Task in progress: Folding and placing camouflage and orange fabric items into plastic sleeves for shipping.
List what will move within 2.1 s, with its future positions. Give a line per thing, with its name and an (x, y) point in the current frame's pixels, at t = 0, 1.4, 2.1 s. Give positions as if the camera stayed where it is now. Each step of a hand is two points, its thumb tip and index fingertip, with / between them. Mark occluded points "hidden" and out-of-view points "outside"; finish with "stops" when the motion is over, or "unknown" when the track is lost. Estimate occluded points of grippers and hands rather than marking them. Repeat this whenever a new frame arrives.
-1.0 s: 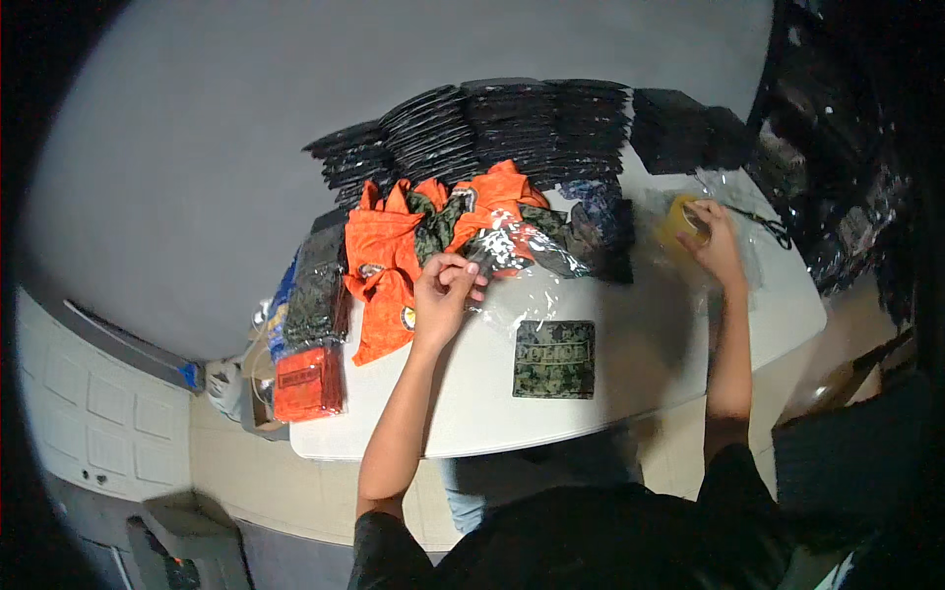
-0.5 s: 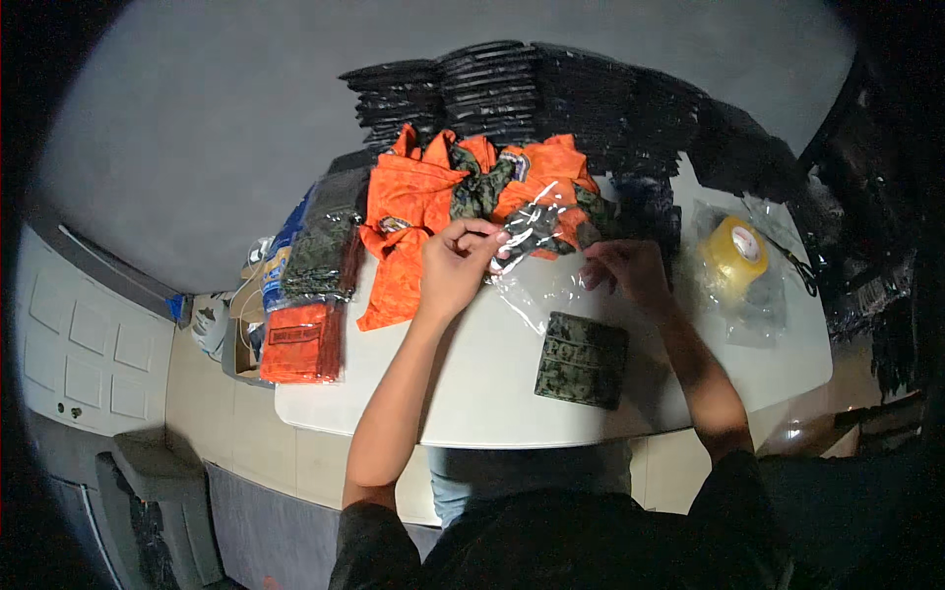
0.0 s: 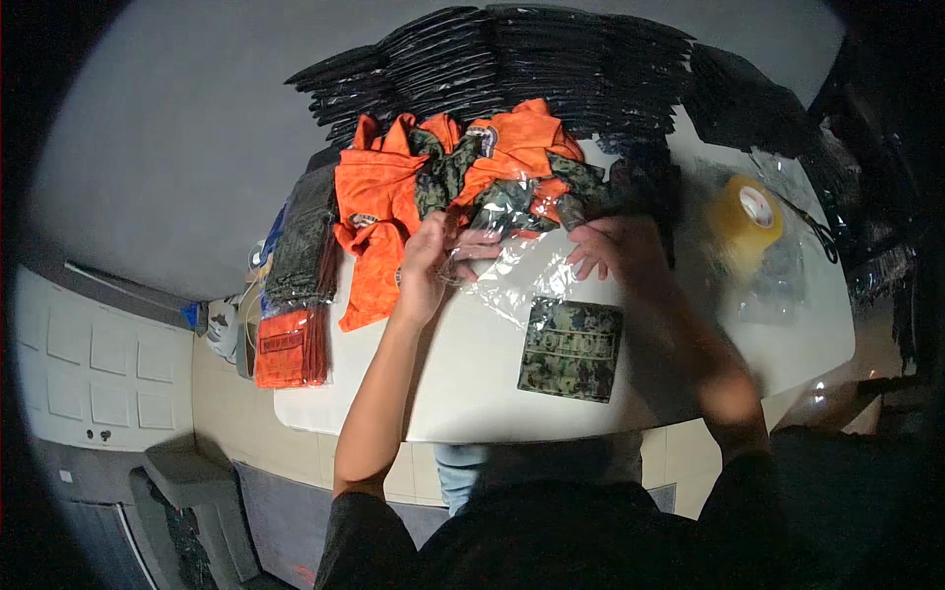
clear plastic sleeve: (517, 265) (514, 318) (522, 323)
left hand: (433, 218)/(456, 225) (506, 266)/(508, 259) (502, 265)/(501, 271)
right hand: (577, 234)/(569, 244) (562, 282)/(559, 291) (568, 280)/(562, 292)

